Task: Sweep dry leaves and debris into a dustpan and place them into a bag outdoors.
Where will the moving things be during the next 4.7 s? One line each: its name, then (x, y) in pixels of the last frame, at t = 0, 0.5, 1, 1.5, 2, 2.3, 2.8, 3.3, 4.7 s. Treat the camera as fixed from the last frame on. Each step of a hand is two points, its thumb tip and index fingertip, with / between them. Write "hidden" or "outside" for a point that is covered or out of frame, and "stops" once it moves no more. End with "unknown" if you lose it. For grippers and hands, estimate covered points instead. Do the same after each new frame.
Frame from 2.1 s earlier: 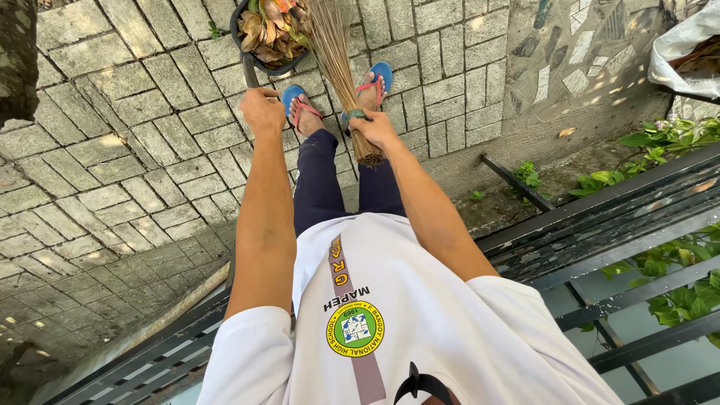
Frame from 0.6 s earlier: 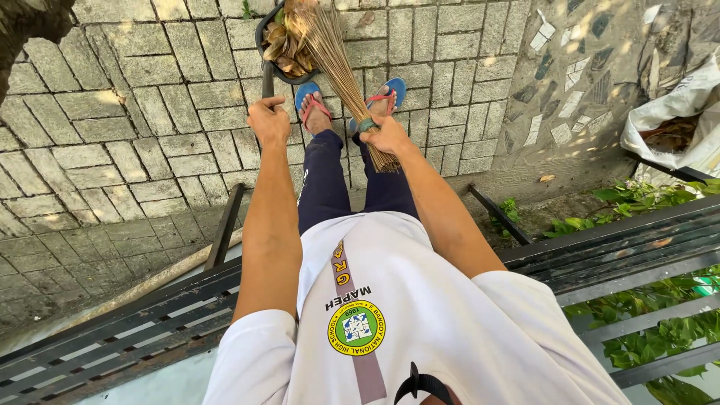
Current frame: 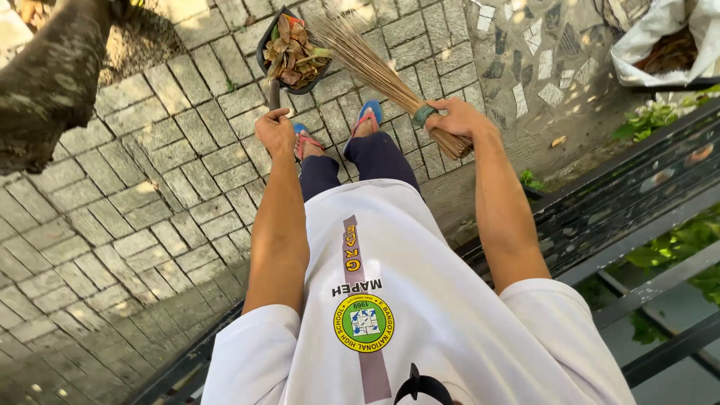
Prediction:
dark long-handled dustpan: (294, 54) (414, 56) (521, 104) (601, 59) (685, 38) (719, 35) outside outside outside
brown stick broom: (388, 83) (479, 108) (540, 150) (596, 125) (628, 113) (634, 106) (660, 89) (681, 69) (691, 68)
left hand: (280, 118)/(285, 111) (368, 96)/(375, 93) (472, 100)/(480, 97) (573, 44)/(576, 47) (662, 14)/(664, 20) (705, 7)/(703, 16) outside outside outside
right hand: (429, 129)/(422, 105) (468, 145)/(471, 138) (511, 180)/(521, 175) (572, 139)/(573, 145) (609, 119)/(601, 134) (622, 110)/(611, 118) (658, 83)/(641, 92) (686, 55)/(661, 74) (696, 53)/(675, 57)

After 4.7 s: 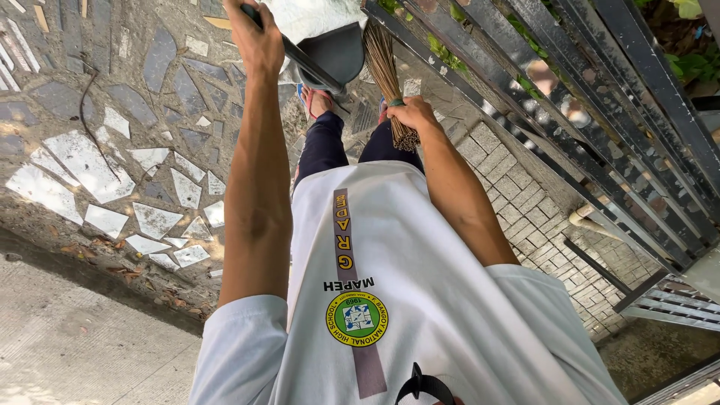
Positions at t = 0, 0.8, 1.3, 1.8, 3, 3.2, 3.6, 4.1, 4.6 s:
dark long-handled dustpan: (330, 56) (300, 152) (160, 143) outside outside outside outside outside outside
brown stick broom: (386, 77) (384, 123) (285, 132) (169, 16) outside outside outside outside outside
left hand: (262, 3)/(251, 5) (253, 86)/(238, 82) (121, 118)/(108, 122) outside outside outside outside outside outside
right hand: (388, 114)/(388, 111) (391, 140)/(398, 133) (321, 140)/(330, 133) (204, 71)/(207, 64) outside outside outside outside outside

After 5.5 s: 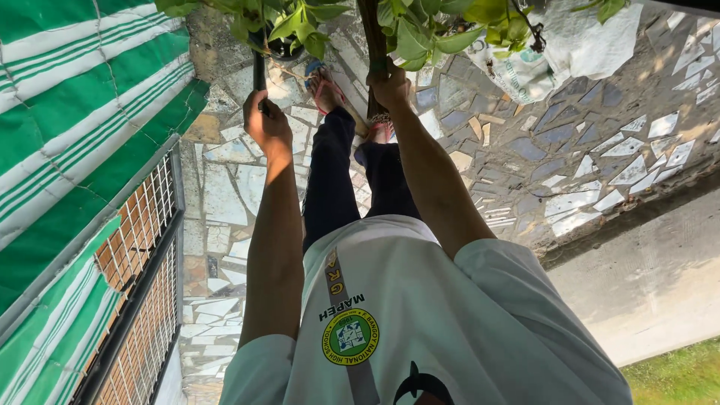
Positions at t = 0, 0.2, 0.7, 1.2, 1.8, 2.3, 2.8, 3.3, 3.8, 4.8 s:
dark long-handled dustpan: (281, 36) (292, 51) (359, 84) (370, 87) (374, 70) (367, 76) (363, 82) (343, 98) (337, 98) (341, 120)
brown stick broom: (375, 45) (395, 71) (428, 101) (452, 89) (464, 94) (411, 83) (454, 78) (454, 109) (395, 105) (464, 155)
left hand: (265, 100)/(263, 91) (282, 108)/(278, 101) (320, 132)/(322, 124) (323, 121)/(328, 115) (336, 102)/(336, 98) (333, 112)/(325, 99) (316, 130)/(313, 119) (311, 152)/(311, 143) (302, 155)/(302, 145) (312, 173)/(313, 165)
right hand: (370, 76)/(383, 65) (385, 101)/(383, 98) (420, 122)/(417, 122) (451, 88)/(470, 71) (459, 129)/(467, 111) (404, 118)/(414, 92) (445, 97)/(455, 80) (451, 141)/(466, 111) (399, 151)/(409, 119) (459, 191)/(472, 165)

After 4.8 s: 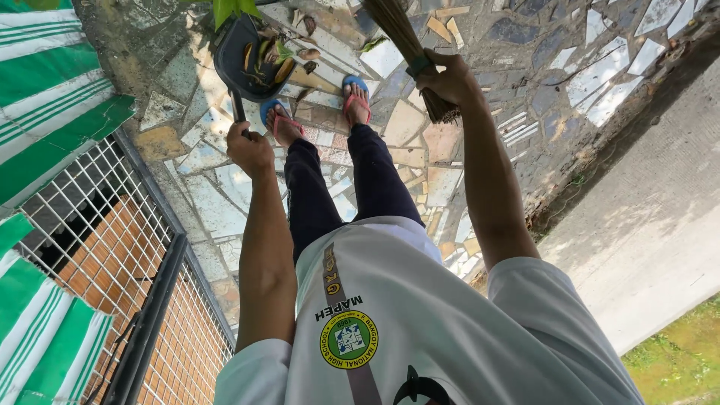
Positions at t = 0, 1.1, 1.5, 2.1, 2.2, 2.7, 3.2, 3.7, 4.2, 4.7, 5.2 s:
dark long-handled dustpan: (253, 61) (285, 72) (288, 81) (296, 95) (295, 99) (291, 98) (280, 117) (278, 136) (277, 142) (288, 143) (299, 138)
brown stick broom: (405, 43) (431, 48) (423, 62) (429, 50) (412, 42) (380, 49) (334, 88) (306, 120) (331, 125) (351, 121) (423, 101)
left hand: (250, 133)/(248, 124) (300, 136)/(302, 134) (312, 137)/(310, 132) (295, 152)/(294, 148) (299, 155)/(298, 151) (300, 170)/(296, 163) (303, 179)/(303, 173) (294, 196)/(292, 190) (297, 192)/(297, 186) stops
right hand: (417, 88)/(422, 53) (449, 102)/(425, 60) (425, 122)/(429, 71) (443, 95)/(432, 45) (412, 79)/(421, 26) (433, 86)/(407, 39) (378, 122)/(358, 88) (353, 145)/(316, 106) (380, 163)/(365, 129) (371, 165)/(366, 132) (433, 135)/(434, 108)

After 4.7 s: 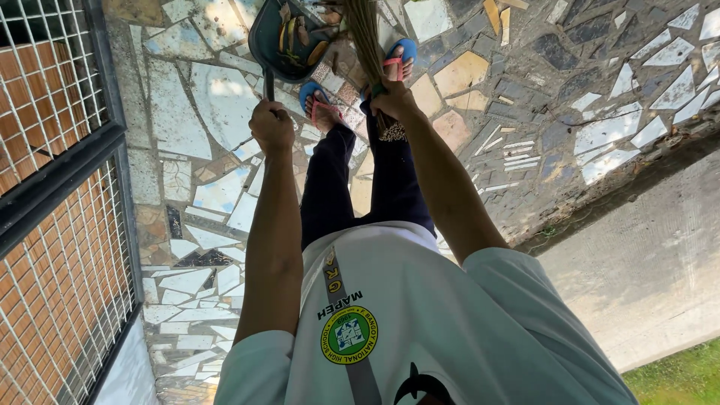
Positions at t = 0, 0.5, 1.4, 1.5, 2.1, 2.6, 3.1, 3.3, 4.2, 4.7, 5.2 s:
dark long-handled dustpan: (288, 40) (304, 40) (309, 45) (313, 43) (313, 62) (297, 93) (264, 129) (262, 126) (271, 114) (270, 125) (263, 146)
brown stick broom: (369, 52) (457, 58) (460, 48) (435, 57) (405, 89) (423, 92) (328, 147) (339, 138) (380, 110) (335, 148) (338, 166)
left hand: (277, 108)/(278, 106) (280, 112)/(281, 107) (293, 105)/(296, 99) (295, 107)/(296, 101) (300, 115)/(302, 108) (272, 158)/(276, 152) (257, 177)/(260, 171) (252, 173)/(255, 167) (272, 172)/(272, 167) (265, 172)/(266, 168) (253, 198)/(256, 190)
right hand: (374, 112)/(380, 76) (454, 102)/(465, 73) (452, 86)/(452, 73) (433, 106)/(440, 83) (407, 137)/(410, 115) (423, 135)/(430, 104) (334, 184)/(334, 175) (371, 179)/(365, 158) (401, 161)/(403, 124) (372, 194)/(371, 163) (337, 196)/(338, 190)

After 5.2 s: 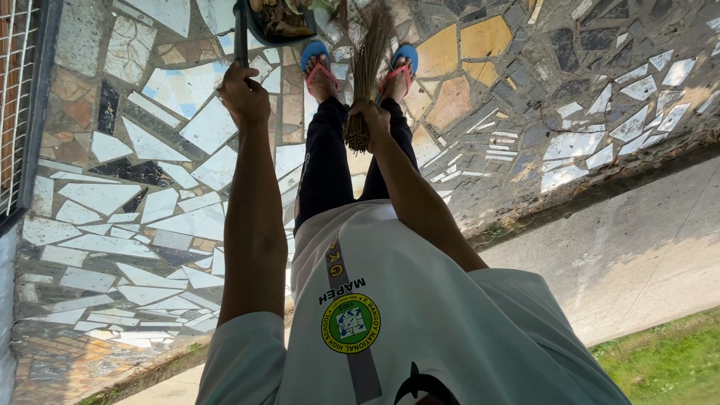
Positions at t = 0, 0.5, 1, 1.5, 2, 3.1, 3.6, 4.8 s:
dark long-handled dustpan: (280, 16) (265, 26) (266, 30) (270, 31) (329, 3) outside outside outside
brown stick broom: (366, 72) (394, 33) (329, 44) (350, 49) (459, 50) (650, 111) outside outside
left hand: (246, 83)/(254, 73) (244, 89)/(249, 81) (254, 94)/(257, 85) (257, 93)/(260, 84) (295, 71)/(301, 64) outside outside outside
right hand: (354, 108)/(354, 104) (400, 75)/(398, 53) (364, 97)/(364, 59) (366, 102)/(366, 76) (472, 120)/(477, 87) (617, 127)/(616, 127) outside outside

